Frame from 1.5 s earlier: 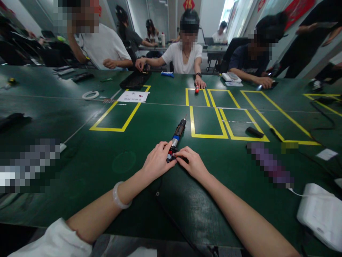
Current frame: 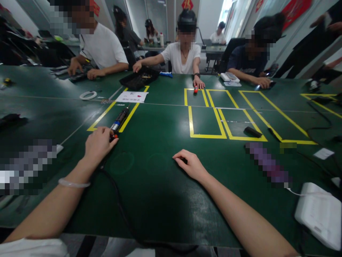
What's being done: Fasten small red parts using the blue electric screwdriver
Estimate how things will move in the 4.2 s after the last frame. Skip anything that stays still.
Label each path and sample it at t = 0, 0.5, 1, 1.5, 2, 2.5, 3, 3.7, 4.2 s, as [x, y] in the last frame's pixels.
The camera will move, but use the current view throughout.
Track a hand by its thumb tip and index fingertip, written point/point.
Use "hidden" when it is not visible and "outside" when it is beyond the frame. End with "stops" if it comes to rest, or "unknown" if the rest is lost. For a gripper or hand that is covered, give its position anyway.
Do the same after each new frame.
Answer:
blue and black electric screwdriver: [118, 124] [117, 124] [117, 124] [117, 124] [117, 124] [136, 129] [162, 136] [175, 142] [174, 141]
small red part: [164, 149] [162, 147] [176, 154] [175, 155] [173, 157] [173, 157] [174, 156] [174, 157] [171, 156]
left hand: [118, 138]/[111, 134] [162, 144]/[167, 141] [177, 153]/[176, 154] [175, 158]/[176, 154] [119, 139]/[110, 126] unknown
right hand: [177, 159]/[173, 160] [176, 158]/[173, 156] [176, 157]/[177, 154] [176, 158]/[177, 154] [174, 160]/[174, 157] [174, 160]/[175, 157] [176, 159]/[177, 158] [177, 158]/[175, 160] [177, 159]/[173, 158]

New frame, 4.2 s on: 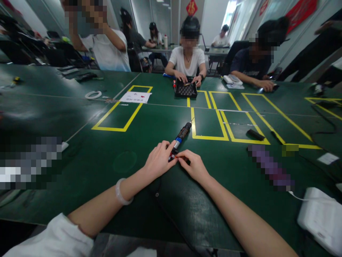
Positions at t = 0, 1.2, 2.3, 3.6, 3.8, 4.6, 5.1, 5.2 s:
blue and black electric screwdriver: [178, 141] [123, 122] [124, 122] hidden hidden [172, 138] [178, 141] [178, 141]
left hand: [176, 158]/[176, 143] [124, 132]/[117, 124] [181, 154]/[183, 148] unknown

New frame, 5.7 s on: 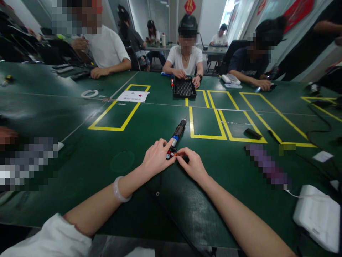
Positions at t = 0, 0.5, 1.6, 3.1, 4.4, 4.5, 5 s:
blue and black electric screwdriver: [175, 139] [153, 130] [129, 121] [129, 122] [174, 138] stops
small red part: [174, 154] hidden [145, 134] [175, 155] [177, 153] stops
left hand: [175, 156]/[174, 140] [154, 144]/[151, 130] [146, 132]/[145, 133] [131, 137]/[125, 123] [173, 160]/[174, 142] [173, 160]/[174, 142] [177, 157]/[175, 139]

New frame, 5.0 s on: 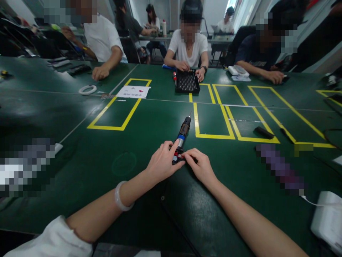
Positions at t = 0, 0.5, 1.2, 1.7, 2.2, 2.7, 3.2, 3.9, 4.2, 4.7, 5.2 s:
blue and black electric screwdriver: [181, 139] [168, 135] [121, 120] [121, 120] [120, 122] [120, 122] [120, 122] [141, 128] [169, 138] [180, 143] [181, 142]
small red part: [180, 156] [164, 152] hidden hidden [181, 157] [185, 159] [182, 159] stops
left hand: [182, 160]/[180, 141] [166, 153]/[165, 136] [121, 134]/[116, 122] [121, 133]/[116, 132] [180, 155]/[184, 149] [184, 160]/[183, 159] [153, 141]/[150, 128] [145, 147]/[139, 132] [168, 160]/[167, 142] [178, 166]/[178, 147] [181, 164]/[178, 146]
right hand: [185, 155]/[182, 158] [187, 158]/[183, 156] [184, 161]/[181, 160] [186, 160]/[182, 162] [187, 159]/[184, 158] [185, 161]/[186, 160] [184, 162]/[184, 156] [182, 165]/[181, 161] [184, 163]/[184, 162] stops

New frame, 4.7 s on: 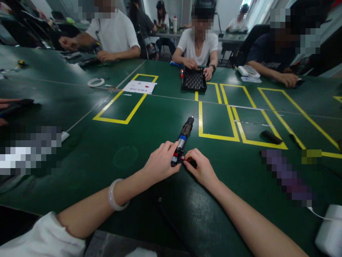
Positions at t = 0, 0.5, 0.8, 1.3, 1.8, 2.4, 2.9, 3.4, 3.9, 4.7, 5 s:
blue and black electric screwdriver: [182, 140] [183, 140] [183, 140] [156, 126] [126, 114] [127, 115] [127, 115] [127, 115] [127, 115] [136, 118] [161, 128]
small red part: [182, 158] [181, 157] [181, 157] [151, 140] [144, 132] [136, 122] [186, 156] [185, 153] [182, 158] [182, 159] [183, 156]
left hand: [178, 163]/[180, 144] [181, 162]/[180, 143] [182, 159]/[180, 140] [155, 142]/[152, 126] [128, 127]/[120, 116] [140, 126]/[138, 125] [188, 153]/[191, 146] [186, 157]/[186, 154] [177, 158]/[179, 149] [141, 135]/[133, 123] [162, 149]/[158, 133]
right hand: [186, 162]/[185, 162] [186, 161]/[182, 160] [188, 160]/[184, 160] [189, 159]/[185, 160] [189, 160]/[184, 160] [188, 160]/[184, 161] [185, 162]/[185, 158] [188, 158]/[188, 154] [186, 162]/[185, 158] [185, 162]/[183, 159] [186, 160]/[186, 156]

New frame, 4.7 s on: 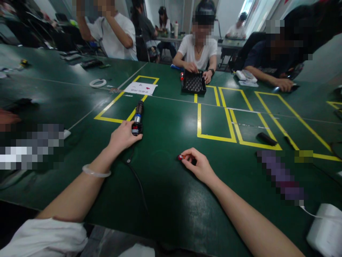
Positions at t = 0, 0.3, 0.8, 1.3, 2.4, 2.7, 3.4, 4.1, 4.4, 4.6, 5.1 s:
blue and black electric screwdriver: [138, 118] [161, 128] [180, 140] [181, 140] [135, 117] [129, 115] [129, 115] [129, 115] [129, 115] [129, 115] [148, 123]
left hand: [142, 135]/[135, 123] [162, 148]/[158, 133] [176, 164]/[176, 146] [180, 161]/[177, 145] [137, 129]/[129, 118] [131, 127]/[123, 117] [131, 126]/[126, 123] [185, 153]/[187, 151] [184, 159]/[184, 156] [181, 157]/[183, 151] unknown

